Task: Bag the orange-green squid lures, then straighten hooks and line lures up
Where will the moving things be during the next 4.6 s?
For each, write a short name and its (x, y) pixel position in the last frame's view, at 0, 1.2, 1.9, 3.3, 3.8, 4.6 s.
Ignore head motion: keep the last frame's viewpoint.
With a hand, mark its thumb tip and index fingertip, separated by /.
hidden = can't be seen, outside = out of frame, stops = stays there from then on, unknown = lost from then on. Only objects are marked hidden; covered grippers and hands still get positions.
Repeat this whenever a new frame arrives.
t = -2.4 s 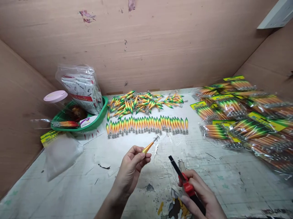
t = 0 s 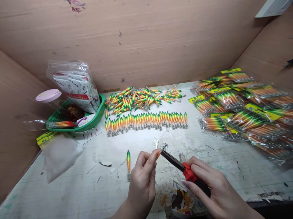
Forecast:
red and black pliers: (188, 172) (186, 172) (176, 173) (180, 172) (180, 175) (184, 179)
orange-green squid lure: (157, 156) (157, 158) hidden (190, 120) stops
orange-green squid lure: (129, 162) (129, 162) hidden (155, 161) (151, 159) (154, 160)
left hand: (153, 165)/(160, 148) (157, 161)/(159, 154) (196, 119)/(198, 122) (161, 163)/(161, 157) (153, 161)/(157, 150) (152, 166)/(159, 153)
right hand: (186, 181)/(188, 187) (185, 182)/(185, 187) (178, 177)/(177, 176) (177, 180)/(177, 183) (178, 183)/(180, 187) (180, 188)/(184, 194)

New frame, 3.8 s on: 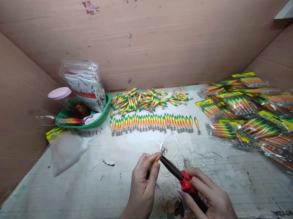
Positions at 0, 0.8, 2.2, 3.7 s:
red and black pliers: (186, 182) (189, 186) (178, 181) (189, 171)
orange-green squid lure: (155, 162) (159, 164) (149, 163) hidden
left hand: (157, 164)/(163, 154) (156, 170)/(164, 157) (153, 164)/(157, 154) (207, 125)/(205, 123)
right hand: (183, 190)/(185, 194) (186, 195)/(190, 202) (176, 189)/(179, 195) (195, 179)/(193, 182)

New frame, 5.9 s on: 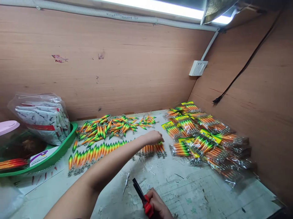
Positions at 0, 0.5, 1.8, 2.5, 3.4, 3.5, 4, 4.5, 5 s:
red and black pliers: (147, 205) hidden outside outside outside outside outside outside outside
orange-green squid lure: hidden hidden (94, 160) (60, 197) (62, 197) stops
orange-green squid lure: hidden hidden (129, 139) (88, 183) (69, 212) (73, 211) (62, 218) outside outside
left hand: (161, 144)/(161, 141) (144, 127)/(144, 123) (88, 164)/(97, 162) (63, 190)/(66, 182) outside/(76, 202) outside/(78, 201) outside outside/(85, 207) outside/(84, 206)

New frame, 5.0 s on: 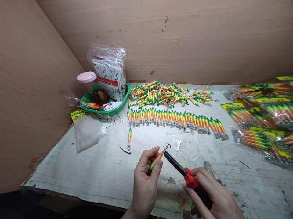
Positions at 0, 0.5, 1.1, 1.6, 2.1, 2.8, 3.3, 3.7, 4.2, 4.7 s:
red and black pliers: (190, 179) (193, 181) (194, 182) (185, 181) (165, 185) (159, 181) stops
orange-green squid lure: (157, 161) (155, 165) (154, 168) (139, 139) stops
left hand: (159, 160)/(158, 150) (159, 165)/(164, 157) (160, 168)/(166, 160) (139, 141)/(144, 142) (128, 126)/(131, 123) (133, 124)/(134, 123) (126, 122)/(126, 123) (128, 126)/(129, 127) (138, 125)/(139, 130) (143, 122)/(143, 125)
right hand: (188, 187)/(191, 192) (192, 190)/(193, 196) (194, 190)/(195, 196) (189, 188)/(185, 187) (168, 186)/(166, 187) (170, 183)/(168, 170) (144, 119)/(140, 120) (140, 113)/(139, 117) (175, 134)/(175, 140) (223, 143)/(222, 146)

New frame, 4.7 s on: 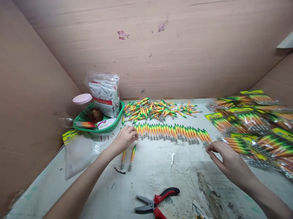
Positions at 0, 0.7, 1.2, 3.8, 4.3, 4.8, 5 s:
left hand: (136, 138)/(137, 141) (177, 160)/(182, 149) (184, 167)/(185, 153) outside (144, 149)/(149, 147) (187, 117)/(187, 115) (191, 116)/(190, 113)
right hand: (208, 152)/(208, 155) (193, 164)/(184, 155) (188, 166)/(181, 165) outside unknown

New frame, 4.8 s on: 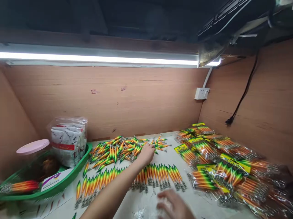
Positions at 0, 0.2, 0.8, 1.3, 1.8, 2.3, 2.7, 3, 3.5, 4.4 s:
orange-green squid lure: hidden hidden hidden (148, 161) outside outside outside outside stops
orange-green squid lure: hidden hidden hidden (164, 159) (128, 215) outside outside outside outside outside
left hand: (156, 153)/(156, 151) (161, 151)/(160, 148) (154, 138)/(154, 137) (151, 159)/(150, 155) (117, 211)/(123, 193) (98, 216)/(105, 197) outside/(99, 201) outside outside outside

